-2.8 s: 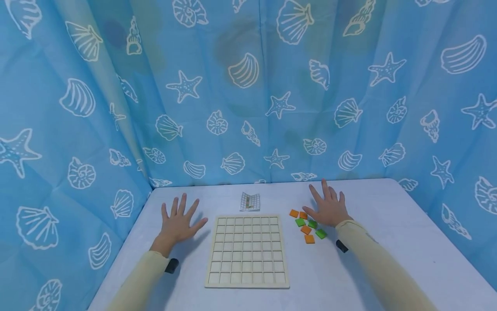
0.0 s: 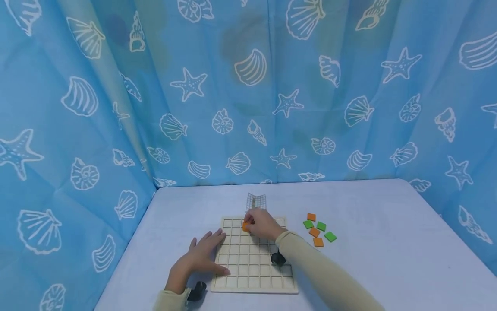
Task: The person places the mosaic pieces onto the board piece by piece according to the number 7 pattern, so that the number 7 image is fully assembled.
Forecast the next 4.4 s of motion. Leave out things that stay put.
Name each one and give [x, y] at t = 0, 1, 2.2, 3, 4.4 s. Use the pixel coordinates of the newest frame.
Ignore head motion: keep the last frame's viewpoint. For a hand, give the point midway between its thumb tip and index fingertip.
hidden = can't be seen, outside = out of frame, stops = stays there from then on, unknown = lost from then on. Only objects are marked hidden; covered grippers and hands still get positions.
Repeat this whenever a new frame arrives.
green square tile: [308, 225] [308, 225] hidden [308, 224] [289, 204]
right hand: [250, 222] [248, 227] [293, 214] [307, 223] [287, 204]

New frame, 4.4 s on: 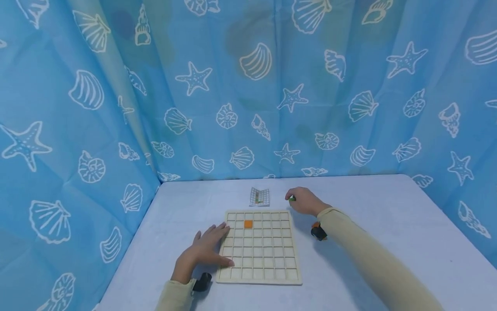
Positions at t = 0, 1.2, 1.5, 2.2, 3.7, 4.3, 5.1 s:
green square tile: [292, 199] [250, 224] [247, 230] stops
right hand: [290, 199] [254, 220] [251, 226] [252, 228] [313, 205] stops

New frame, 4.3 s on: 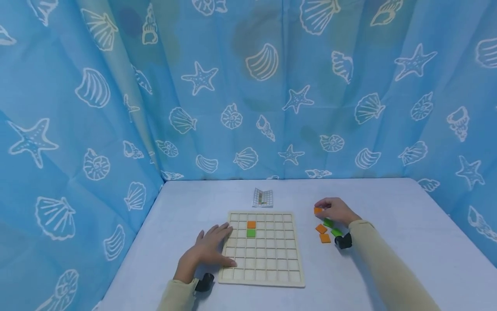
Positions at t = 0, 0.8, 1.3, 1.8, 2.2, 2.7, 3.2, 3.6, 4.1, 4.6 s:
orange square tile: [318, 211] [318, 208] [297, 204] [263, 223] [250, 239] stops
right hand: [316, 210] [316, 207] [295, 203] [265, 220] [255, 234] [256, 239] [256, 240] [255, 238] [263, 229] [294, 216]

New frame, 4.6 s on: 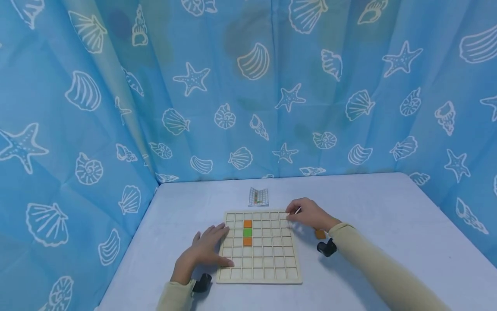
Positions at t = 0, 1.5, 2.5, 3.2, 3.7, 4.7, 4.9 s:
green square tile: hidden [331, 228] [263, 237] [246, 252] stops
right hand: [289, 214] [329, 227] [267, 232] [251, 246] stops

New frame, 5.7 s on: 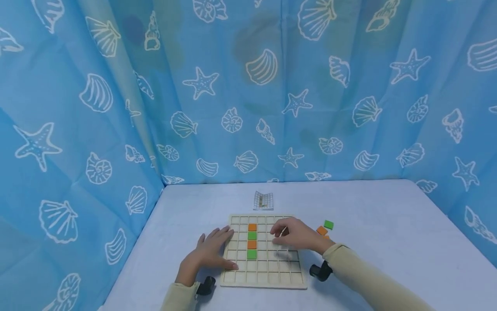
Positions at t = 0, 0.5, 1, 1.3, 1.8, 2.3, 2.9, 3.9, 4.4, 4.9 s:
orange square tile: [326, 240] [326, 240] [326, 240] [328, 243] [319, 229] [279, 235] [251, 260] [251, 266] stops
right hand: [274, 234] [314, 228] [322, 239] [325, 240] [317, 230] [281, 231] [255, 256] [258, 258] [286, 224] [327, 219]

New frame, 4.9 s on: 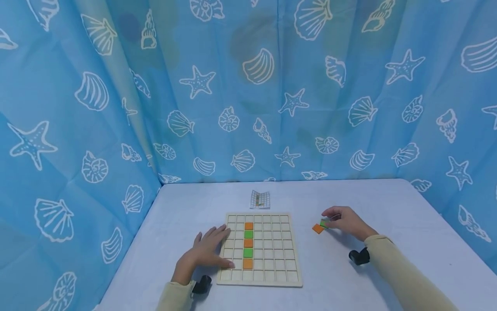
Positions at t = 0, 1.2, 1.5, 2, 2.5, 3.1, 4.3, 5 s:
green square tile: [324, 223] [325, 223] [327, 216] [286, 225] [260, 260] [259, 265] stops
right hand: [323, 218] [324, 221] [325, 215] [286, 221] [262, 252] [262, 261] [289, 214] [311, 220]

